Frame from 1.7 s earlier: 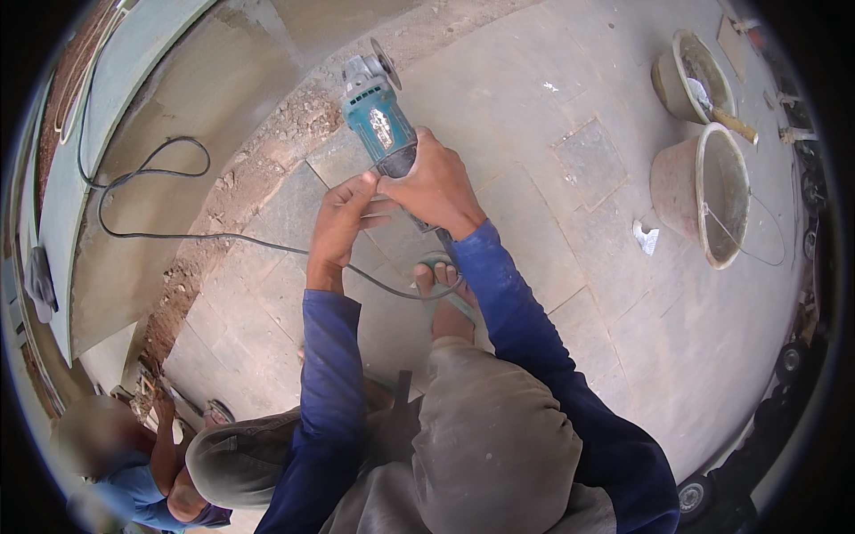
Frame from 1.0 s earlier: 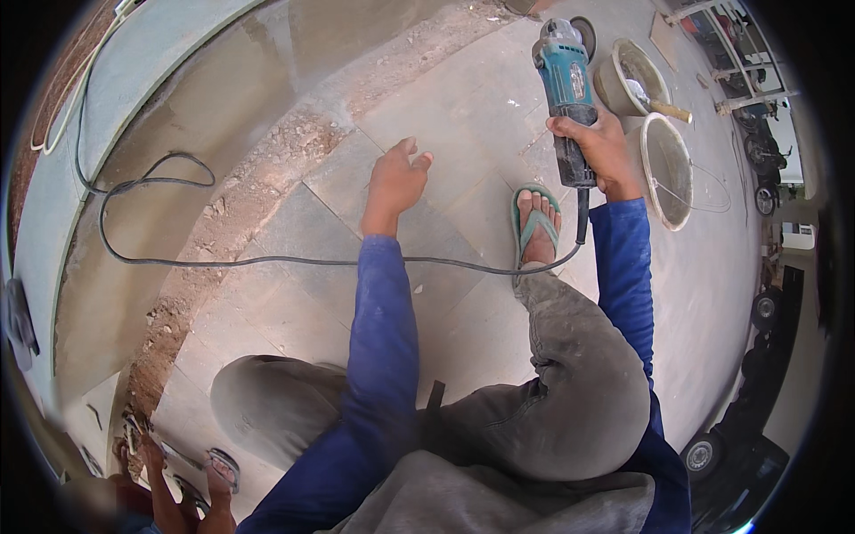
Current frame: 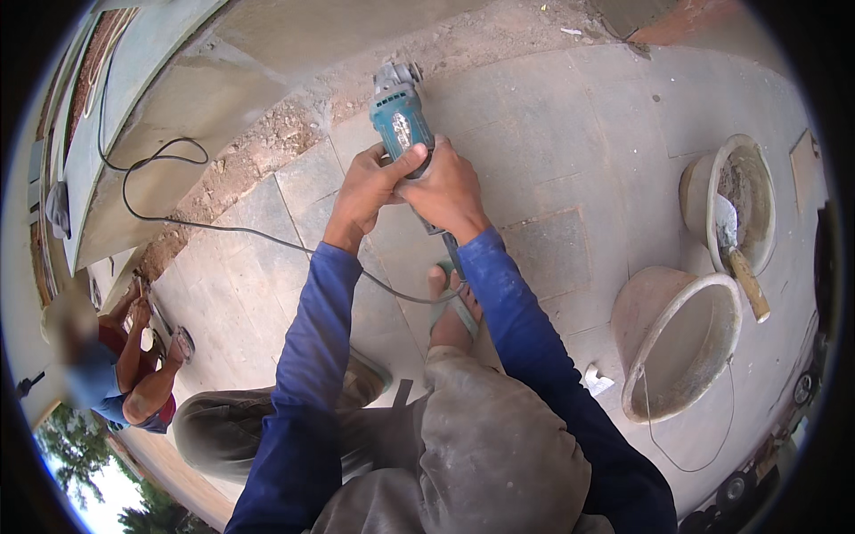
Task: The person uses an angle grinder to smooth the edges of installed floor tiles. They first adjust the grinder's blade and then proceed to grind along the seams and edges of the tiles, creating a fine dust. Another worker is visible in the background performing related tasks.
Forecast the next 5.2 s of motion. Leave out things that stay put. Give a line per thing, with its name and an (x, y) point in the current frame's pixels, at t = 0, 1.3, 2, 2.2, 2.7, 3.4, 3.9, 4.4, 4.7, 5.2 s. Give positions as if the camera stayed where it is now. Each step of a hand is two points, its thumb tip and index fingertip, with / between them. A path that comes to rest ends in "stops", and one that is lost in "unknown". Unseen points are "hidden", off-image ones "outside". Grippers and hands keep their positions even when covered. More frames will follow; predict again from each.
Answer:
teal angle grinder: (402, 127) (385, 126) (387, 130) (387, 130) (388, 131) (390, 135) (392, 139) (392, 142) (395, 145) (395, 149)
left hand: (420, 148)/(411, 151) (402, 146)/(400, 148) (404, 147)/(403, 151) (404, 147)/(403, 151) (406, 150)/(404, 154) (408, 155)/(406, 158) (410, 160)/(409, 162) (412, 164)/(410, 165) (413, 166)/(412, 167) (414, 171)/(411, 172)
right hand: (402, 180)/(431, 153) (388, 177)/(417, 148) (390, 180)/(422, 145) (390, 180)/(420, 148) (390, 182)/(419, 153) (393, 185)/(420, 159) (394, 190)/(423, 161) (396, 193)/(423, 168) (399, 196)/(425, 168) (399, 200)/(427, 173)

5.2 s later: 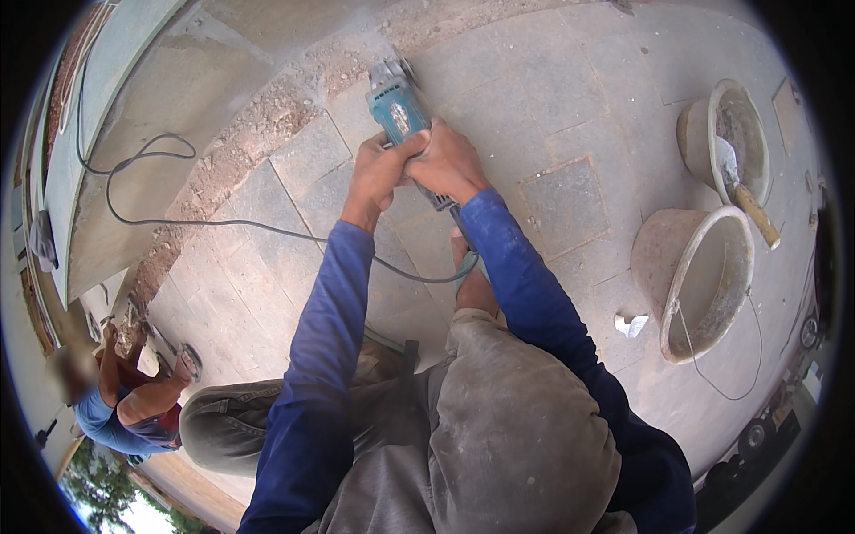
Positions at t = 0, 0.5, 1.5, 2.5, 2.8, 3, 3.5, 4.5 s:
teal angle grinder: (398, 115) (400, 117) (404, 126) (410, 133) (410, 135) (411, 135) (387, 115) (470, 55)
left hand: (422, 133)/(415, 138) (424, 137)/(417, 141) (430, 146)/(424, 149) (434, 154)/(427, 157) (436, 156)/(428, 157) (437, 156)/(429, 158) (416, 141)/(406, 136) (502, 72)/(487, 78)
right hand: (408, 166)/(432, 137) (411, 169)/(434, 142) (414, 175)/(438, 150) (420, 184)/(442, 156) (421, 185)/(443, 159) (421, 186)/(444, 158) (401, 174)/(425, 144) (476, 104)/(495, 80)

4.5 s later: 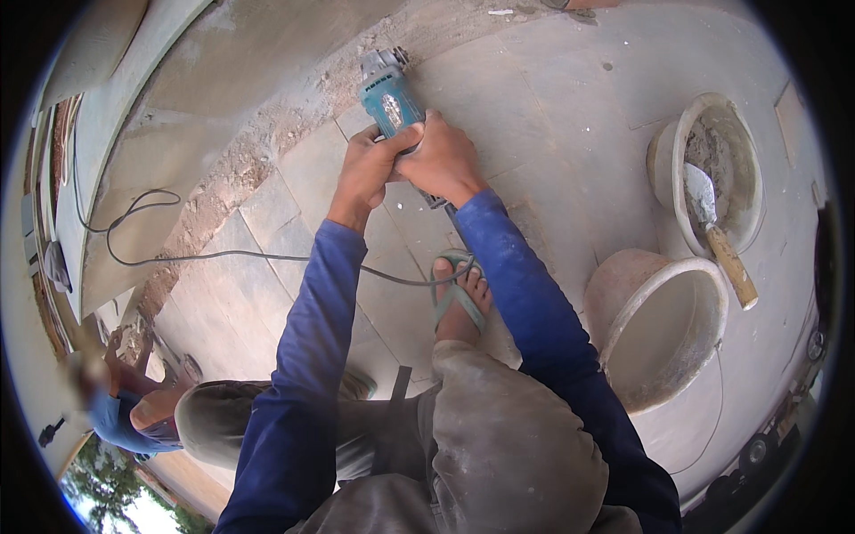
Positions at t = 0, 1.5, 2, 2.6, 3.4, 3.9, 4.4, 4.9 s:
left hand: (416, 125)/(412, 128) (407, 129)/(405, 129) (409, 129)/(407, 129) (417, 124)/(412, 132) (419, 125)/(416, 135) (421, 131)/(418, 139) (423, 135)/(417, 144) (425, 138)/(421, 145)
right hand: (399, 159)/(426, 125) (392, 162)/(422, 127) (393, 161)/(419, 134) (399, 157)/(426, 131) (405, 160)/(427, 135) (403, 165)/(431, 140) stops

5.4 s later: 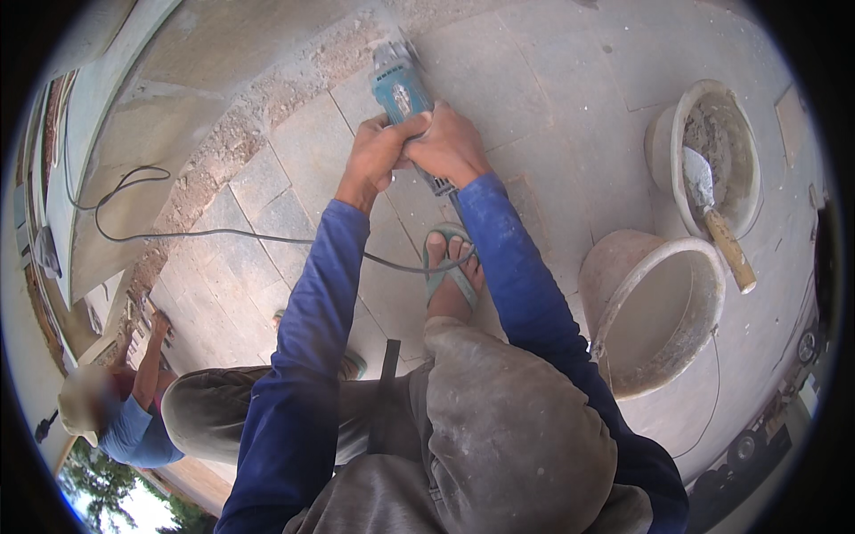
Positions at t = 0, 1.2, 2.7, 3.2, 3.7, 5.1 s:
teal angle grinder: (401, 96) (404, 104) (411, 116) (411, 118) (398, 111) (446, 106)
left hand: (422, 114)/(419, 123) (427, 124)/(423, 131) (433, 138)/(424, 140) (435, 140)/(426, 142) (419, 138)/(411, 133) (463, 215)/(426, 183)
right hand: (402, 147)/(431, 123) (413, 157)/(437, 132) (420, 164)/(442, 144) (422, 164)/(444, 144) (404, 168)/(431, 137) (477, 63)/(446, 86)

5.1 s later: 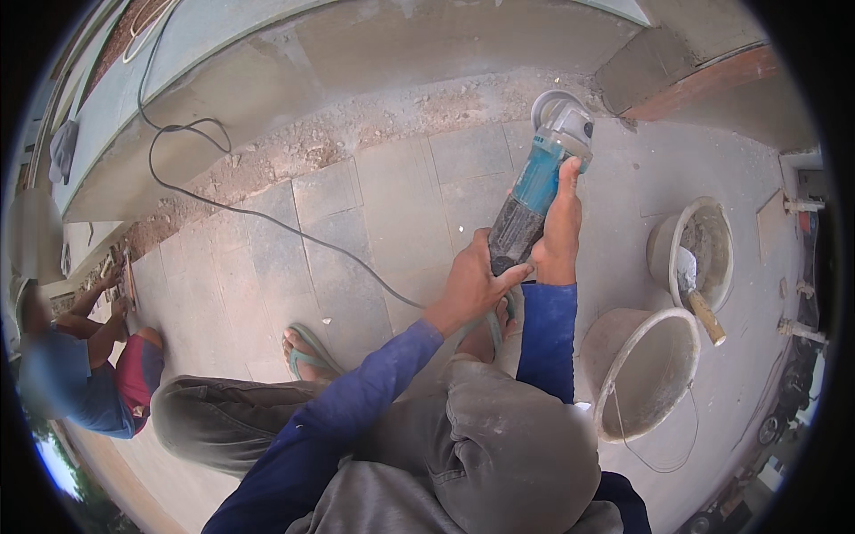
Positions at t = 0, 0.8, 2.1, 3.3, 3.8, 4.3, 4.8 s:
teal angle grinder: (537, 184) (565, 219) (571, 291) (512, 249) (500, 194) (536, 130) (557, 217)
black power cord: (247, 212) (247, 212) (233, 232) (142, 44) stops
left hand: (528, 268)/(495, 239) (405, 239)/(395, 213) (321, 280)/(323, 261) (182, 209)/(171, 199) (396, 257)/(398, 224) (441, 158)/(447, 151) (445, 284)/(460, 270)
right hand: (574, 162)/(537, 169) (547, 245)/(540, 213) (549, 302)/(552, 289) (480, 263)/(488, 258) (458, 208)/(485, 198) (482, 125)/(530, 136) (543, 214)/(541, 213)

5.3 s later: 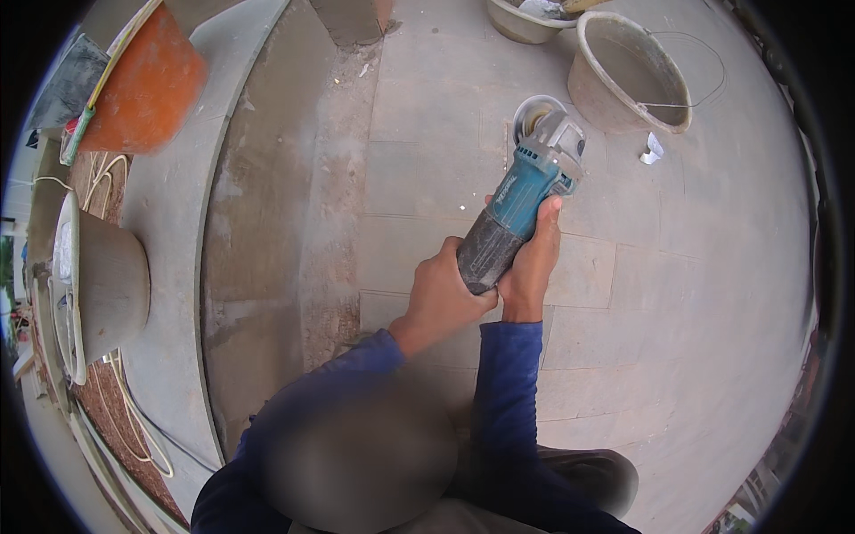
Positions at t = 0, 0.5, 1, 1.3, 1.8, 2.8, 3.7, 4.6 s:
teal angle grinder: (522, 195) (453, 214) (401, 196) (379, 184) (386, 174) stops
left hand: (492, 280)/(464, 249) (452, 298)/(420, 274) (416, 299)/(414, 276) (370, 228)/(368, 225) (397, 198)/(389, 193) stops
right hand: (559, 190)/(512, 183) (482, 197)/(449, 206) (373, 260)/(388, 225) (353, 244)/(396, 222) (361, 227)/(397, 213) stops

